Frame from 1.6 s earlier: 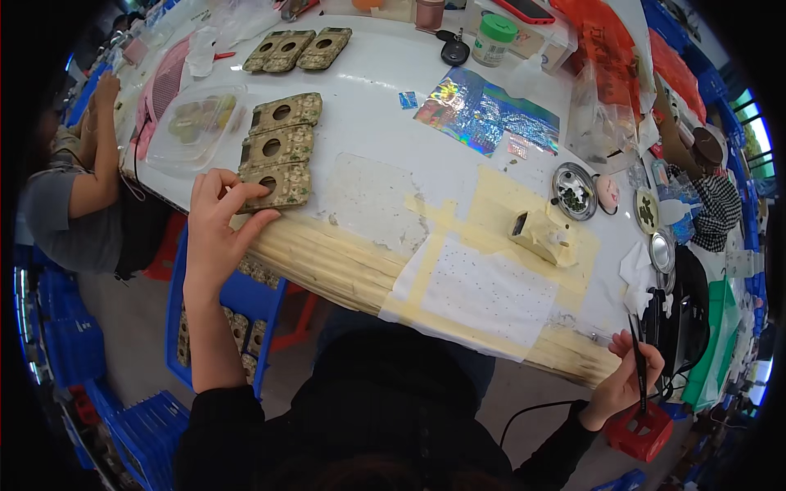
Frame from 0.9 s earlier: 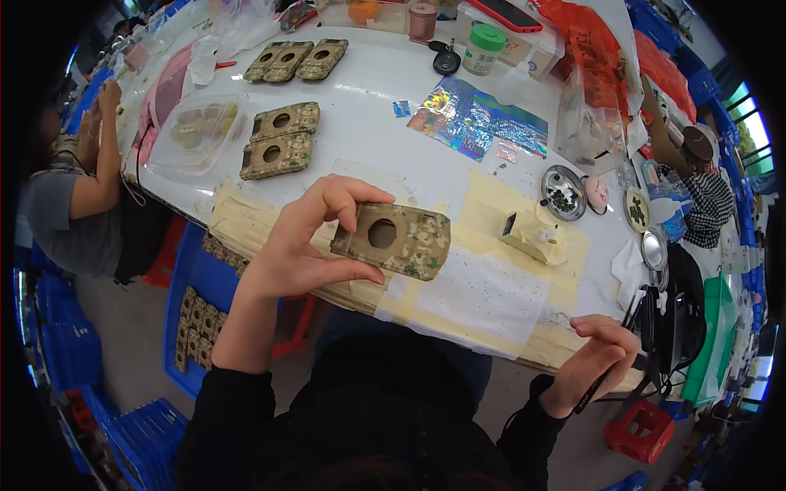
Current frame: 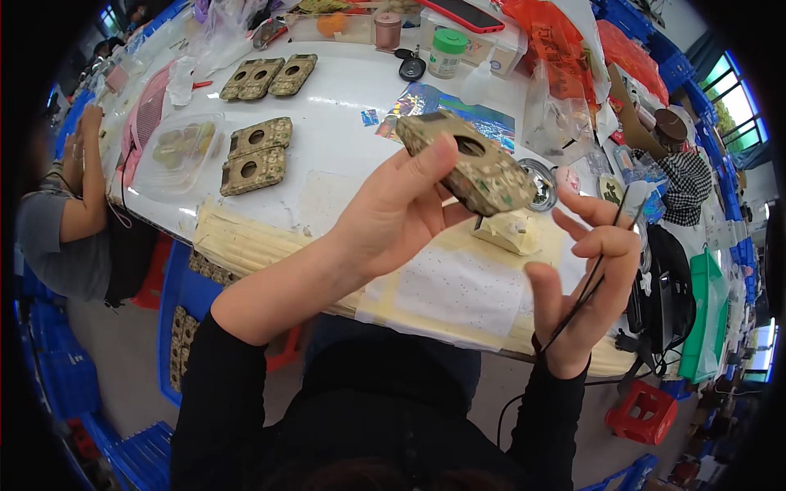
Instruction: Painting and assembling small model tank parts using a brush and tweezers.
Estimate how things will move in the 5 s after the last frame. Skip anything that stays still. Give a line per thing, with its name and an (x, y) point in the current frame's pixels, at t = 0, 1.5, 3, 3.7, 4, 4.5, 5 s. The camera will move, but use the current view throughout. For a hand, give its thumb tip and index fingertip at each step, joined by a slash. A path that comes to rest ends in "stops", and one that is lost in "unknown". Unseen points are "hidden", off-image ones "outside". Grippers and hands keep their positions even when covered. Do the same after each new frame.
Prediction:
camouflage model tank hull: (469, 163) (468, 205) (466, 197) (443, 165) stops
black tweezers: (587, 282) (564, 268) (589, 268) (573, 270) (547, 318) (545, 326) (543, 327)
thin glue needle with wooden handle: hidden (516, 208) (556, 227) (529, 230) stops
left hand: (436, 127)/(478, 127) (447, 161)/(474, 163) (441, 160)/(474, 165) (412, 135)/(446, 137) (414, 134)/(447, 134) (417, 138)/(450, 143) (419, 139)/(450, 143)
right hand: (522, 261)/(580, 242) (517, 233)/(534, 222) (570, 224)/(569, 226) (536, 239)/(564, 214) (549, 366)/(562, 264) (510, 321)/(548, 284) (512, 315)/(543, 285)

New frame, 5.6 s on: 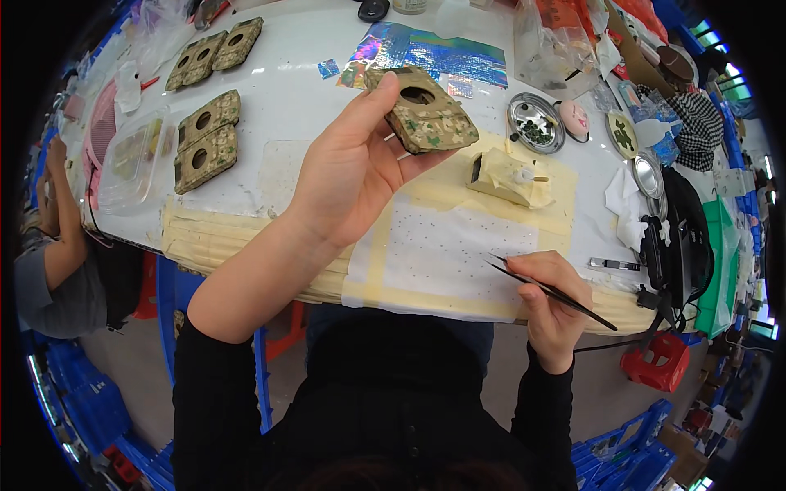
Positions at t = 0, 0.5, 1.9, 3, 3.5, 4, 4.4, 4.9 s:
black tweezers: (553, 292) (519, 256) (494, 234) (490, 224) stops
right hand: (509, 287)/(516, 262) (464, 252)/(461, 236) (447, 230)/(442, 218) (446, 219)/(438, 213) stops

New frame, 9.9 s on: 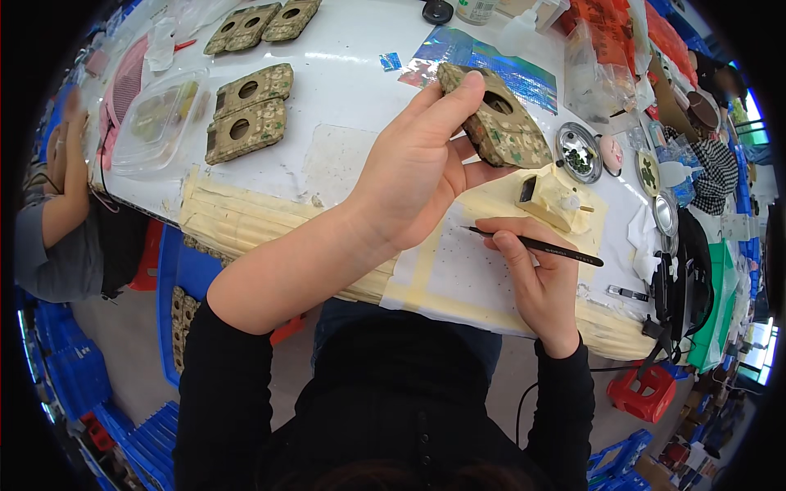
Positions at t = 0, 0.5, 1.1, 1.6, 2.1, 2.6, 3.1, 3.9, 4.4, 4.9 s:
camouflage model tank hull: (497, 117) (497, 116) (510, 141) (510, 147) (509, 145) hidden hidden (508, 144) (506, 140) (501, 138)
black tweezers: (537, 244) (544, 244) (658, 233) (637, 219) (631, 221) (631, 222) (628, 228) (644, 224) (680, 249) (639, 258)
left hand: (463, 74)/(500, 84) (461, 72)/(499, 82) (494, 96)/(511, 107) (508, 106)/(511, 107) (513, 104)/(510, 107) unknown
right hand: (497, 234)/(487, 227) (507, 232)/(496, 225) (623, 215)/(597, 193) (595, 193)/(572, 176) (583, 195)/(569, 177) (582, 197)/(568, 179) (574, 200)/(568, 180) (624, 205)/(589, 175) (680, 235)/(661, 184) (625, 217)/(618, 207)

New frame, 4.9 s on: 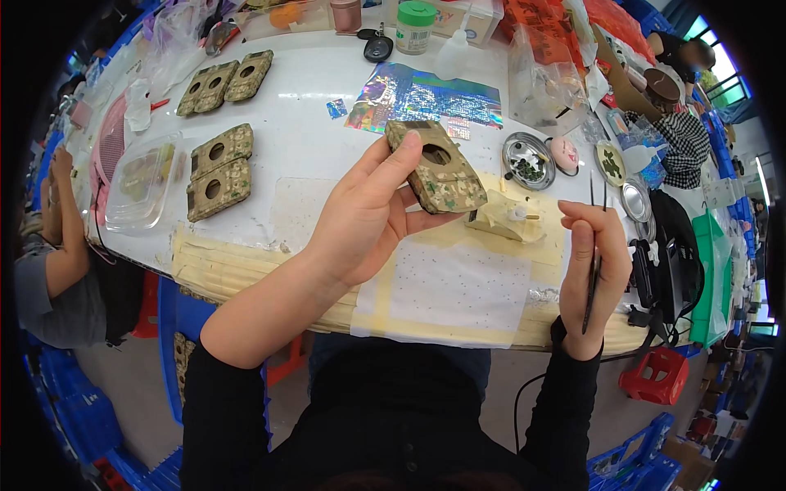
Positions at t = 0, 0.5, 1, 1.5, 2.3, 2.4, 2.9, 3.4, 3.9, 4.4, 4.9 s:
camouflage model tank hull: (437, 167) (439, 168) (453, 178) (463, 191) (465, 192) (464, 192) (465, 192) (465, 193) (463, 189) (446, 170) (444, 170)
black tweezers: (596, 255) (562, 254) (629, 274) (572, 235) (567, 236) (566, 235) (571, 235) (566, 234) (619, 246) (554, 240) (571, 314)
thin glue needle with wooden handle: (532, 217) (531, 216) (587, 228) (518, 203) (511, 201) (510, 200) (518, 200) (510, 200) (581, 205) (529, 214) (519, 211)
left hand: (404, 136)/(440, 135) (405, 135)/(441, 138) (415, 140)/(447, 135) (429, 148)/(448, 140) (434, 152)/(450, 140) (434, 150)/(449, 140) (432, 152)/(446, 141) (433, 151)/(446, 141) (425, 150)/(448, 137) (408, 135)/(435, 125) (404, 135)/(440, 127)
right hand: (575, 218)/(566, 209) (533, 223)/(543, 214) (585, 227)/(600, 213) (522, 198)/(529, 191) (515, 198)/(523, 193) (516, 197)/(523, 191) (529, 192)/(529, 193) (515, 195)/(521, 192) (602, 197)/(591, 199) (528, 213)/(540, 204) (549, 321)/(578, 255)

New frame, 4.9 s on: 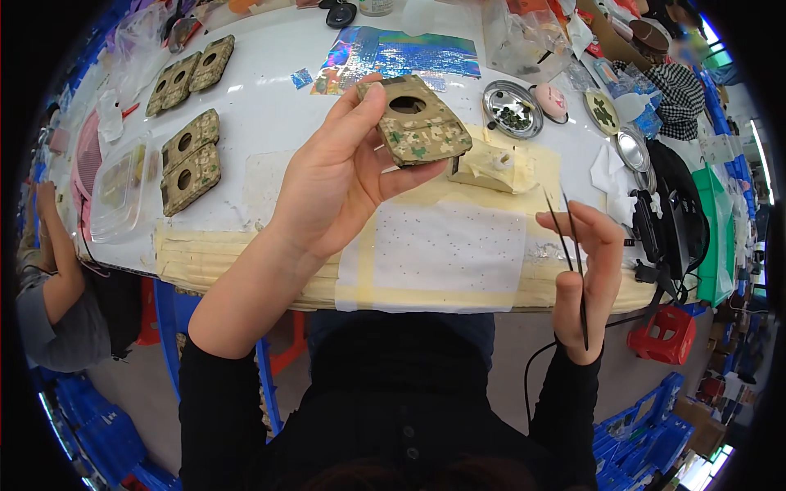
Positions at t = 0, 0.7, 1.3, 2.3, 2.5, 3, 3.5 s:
camouflage model tank hull: (415, 120) (416, 120) (416, 119) (414, 120) (413, 119) (419, 124) (437, 138)
black tweezers: (575, 268) (538, 251) (534, 248) (535, 250) (538, 250) (596, 233) (579, 154)
right hand: (550, 276)/(576, 202) (498, 250)/(498, 247) (499, 245)/(496, 244) (497, 247)/(493, 248) (500, 248)/(498, 247) (567, 226)/(560, 218) (505, 157)/(505, 141)

